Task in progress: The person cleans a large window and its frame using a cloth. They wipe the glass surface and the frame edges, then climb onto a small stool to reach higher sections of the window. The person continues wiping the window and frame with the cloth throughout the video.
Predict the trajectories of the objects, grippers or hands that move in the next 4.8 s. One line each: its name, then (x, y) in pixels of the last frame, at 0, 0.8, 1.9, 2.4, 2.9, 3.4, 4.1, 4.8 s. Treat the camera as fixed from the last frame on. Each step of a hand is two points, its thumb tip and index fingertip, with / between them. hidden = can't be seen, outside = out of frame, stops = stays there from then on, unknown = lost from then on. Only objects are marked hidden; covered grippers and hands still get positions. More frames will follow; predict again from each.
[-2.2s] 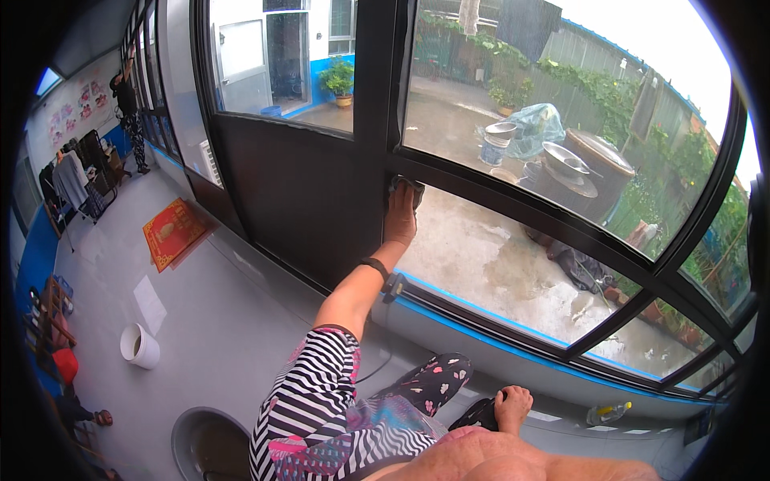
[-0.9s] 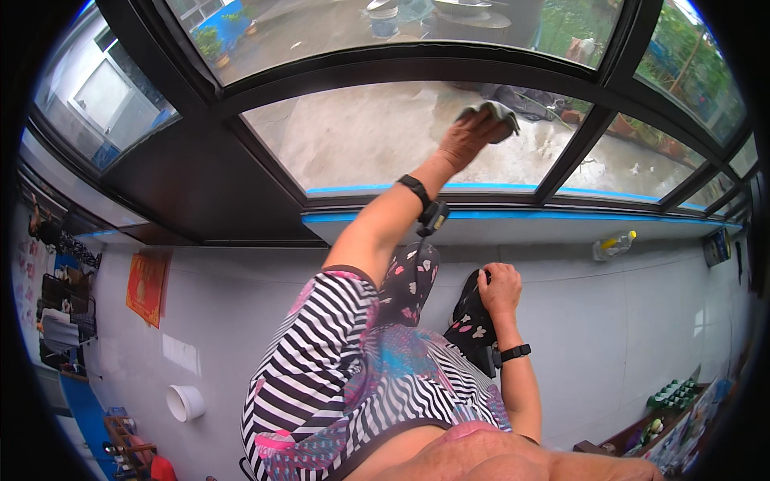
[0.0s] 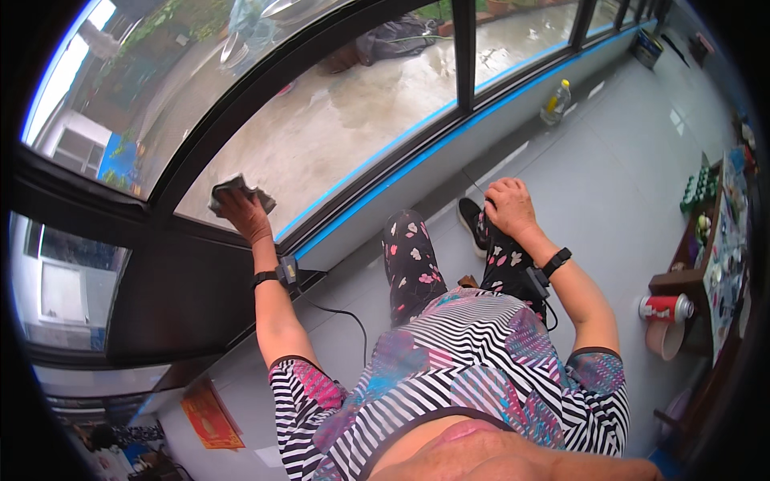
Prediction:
gray-green cleaning cloth: (241, 197) (415, 46) (281, 175) (260, 179) (398, 77) (367, 109) (237, 227) (373, 92)
left hand: (254, 192)/(234, 182) (414, 63)/(428, 47) (288, 186)/(289, 164) (275, 188)/(266, 168) (399, 91)/(415, 75) (363, 126)/(382, 108) (247, 223)/(219, 220) (381, 109)/(392, 87)
right hand: (487, 205)/(490, 200) (502, 208)/(505, 204) (492, 208)/(496, 204) (486, 211)/(490, 206) (490, 209)/(495, 204) (491, 210)/(494, 205) (490, 211)/(493, 207) (482, 212)/(488, 208)

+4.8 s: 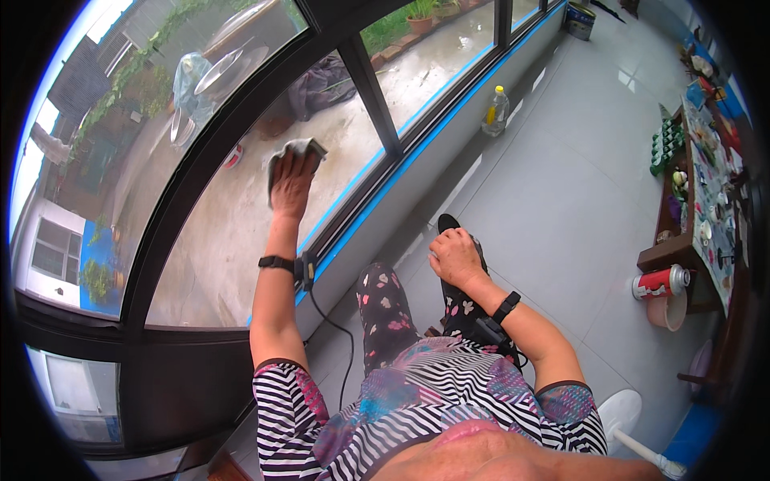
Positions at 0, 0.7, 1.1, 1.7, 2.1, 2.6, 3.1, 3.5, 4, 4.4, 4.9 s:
gray-green cleaning cloth: (296, 162) (235, 242) (197, 317) (220, 217) (268, 150) (185, 282) (210, 312) (266, 306) (330, 224) (315, 201) (225, 207)
left hand: (309, 177)/(313, 153) (240, 250)/(242, 229) (199, 309)/(179, 309) (233, 212)/(225, 198) (270, 164)/(275, 140) (199, 282)/(181, 271) (217, 301)/(197, 312) (253, 309)/(263, 304) (320, 222)/(322, 216) (307, 202)/(310, 185) (239, 215)/(233, 192)
right hand: (433, 256)/(438, 250) (429, 258)/(436, 252) (418, 261)/(425, 253) (416, 263)/(422, 257) (419, 262)/(419, 255) (421, 256)/(421, 251) (419, 257)/(419, 251) (423, 255)/(424, 250) (432, 253)/(433, 247) (427, 254)/(428, 248) (427, 256)/(428, 250)

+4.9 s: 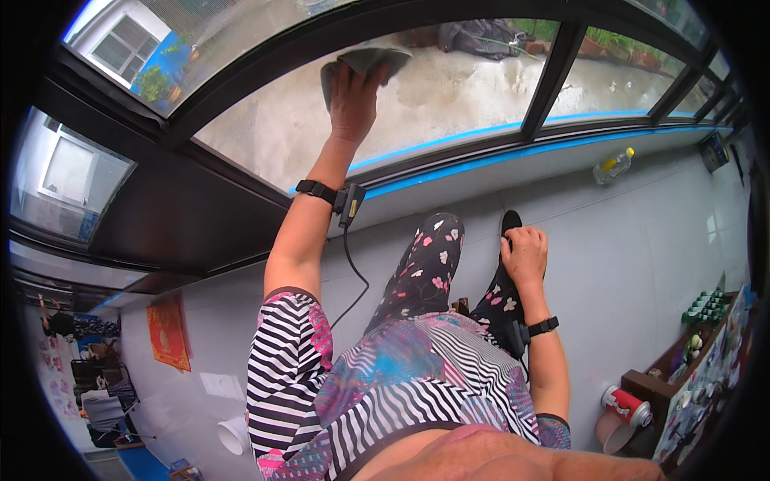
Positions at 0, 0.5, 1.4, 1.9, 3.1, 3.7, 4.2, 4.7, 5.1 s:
gray-green cleaning cloth: (363, 71) (397, 136) (357, 149) (348, 138) (381, 140) (266, 165) (377, 93) (444, 67) (318, 108)
left hand: (371, 88)/(383, 63) (402, 147)/(420, 138) (351, 165)/(360, 157) (338, 153)/(356, 136) (371, 157)/(384, 147) (273, 169)/(257, 153) (380, 109)/(398, 88) (439, 85)/(461, 69) (322, 122)/(329, 102)

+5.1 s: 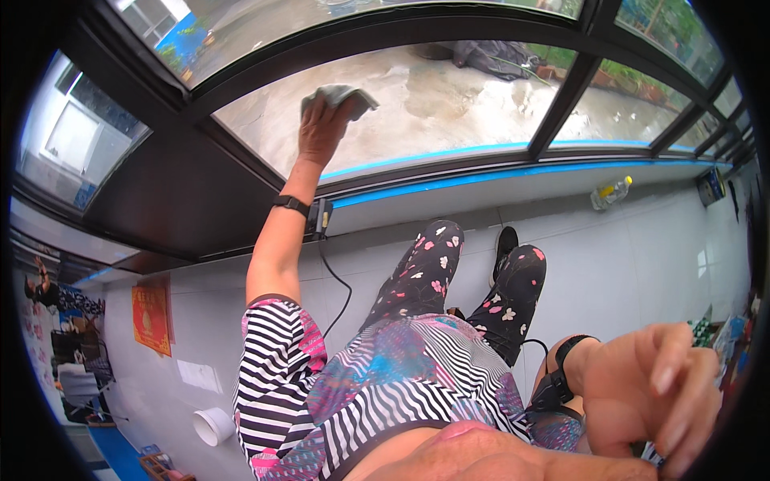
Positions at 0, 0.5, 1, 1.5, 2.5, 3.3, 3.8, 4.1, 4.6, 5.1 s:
gray-green cleaning cloth: (339, 103) (261, 134) (385, 77) (441, 76) (346, 182) (398, 236) (559, 134) (556, 93) (345, 117) (539, 86)
left hand: (341, 117)/(351, 99) (281, 136)/(262, 121) (394, 95)/(403, 76) (435, 92)/(454, 80) (335, 169)/(331, 171) (388, 229)/(392, 222) (315, 263)/(312, 250) (310, 266)/(308, 256) (317, 260)/(315, 250) (314, 261)/(313, 252)

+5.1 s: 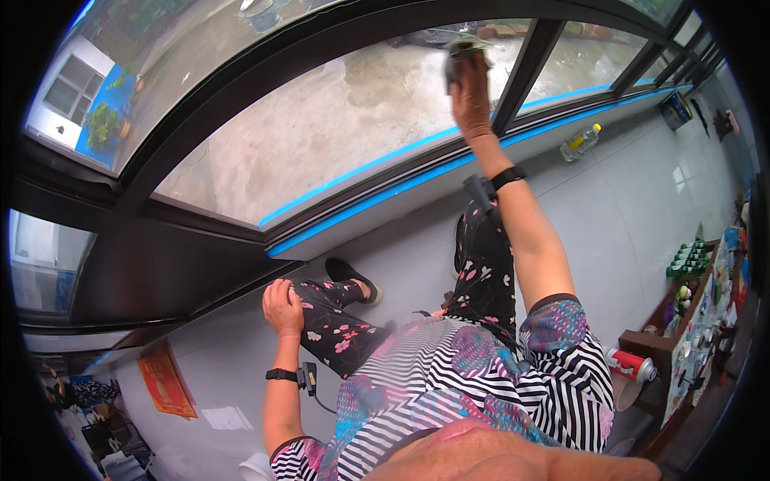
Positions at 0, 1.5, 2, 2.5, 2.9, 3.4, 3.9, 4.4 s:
gray-green cleaning cloth: (466, 64) (470, 88) (401, 70) (315, 139) (463, 93) (431, 94) (301, 157) (448, 89)
right hand: (455, 84)/(459, 59) (446, 97)/(466, 79) (379, 101)/(388, 76) (326, 158)/(309, 144) (451, 98)/(471, 81) (415, 107)/(437, 86) (314, 179)/(297, 162) (434, 101)/(455, 80)

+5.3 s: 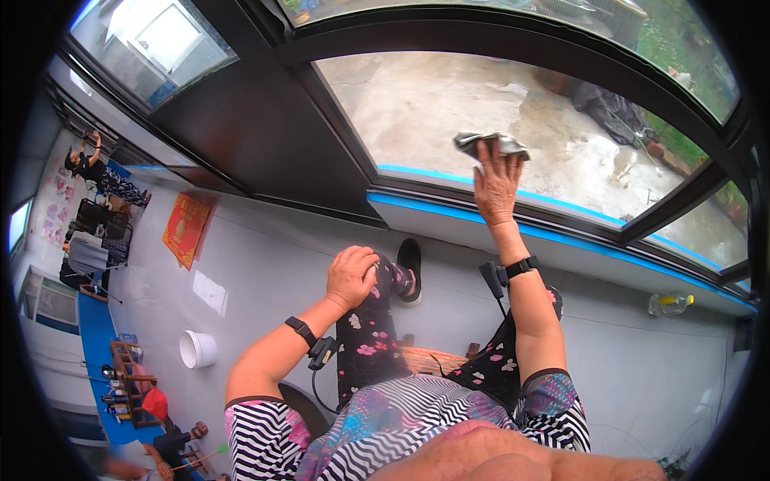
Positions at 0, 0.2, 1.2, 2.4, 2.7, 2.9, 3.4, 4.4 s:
gray-green cleaning cloth: (491, 146) (474, 147) (636, 201) (633, 196) (628, 206) (601, 180) (479, 150) (612, 202)
right hand: (481, 169)/(486, 142) (469, 173)/(466, 145) (627, 195)/(648, 197) (619, 193)/(646, 191) (618, 196)/(642, 199) (581, 176)/(612, 172) (476, 169)/(466, 143) (607, 192)/(623, 193)

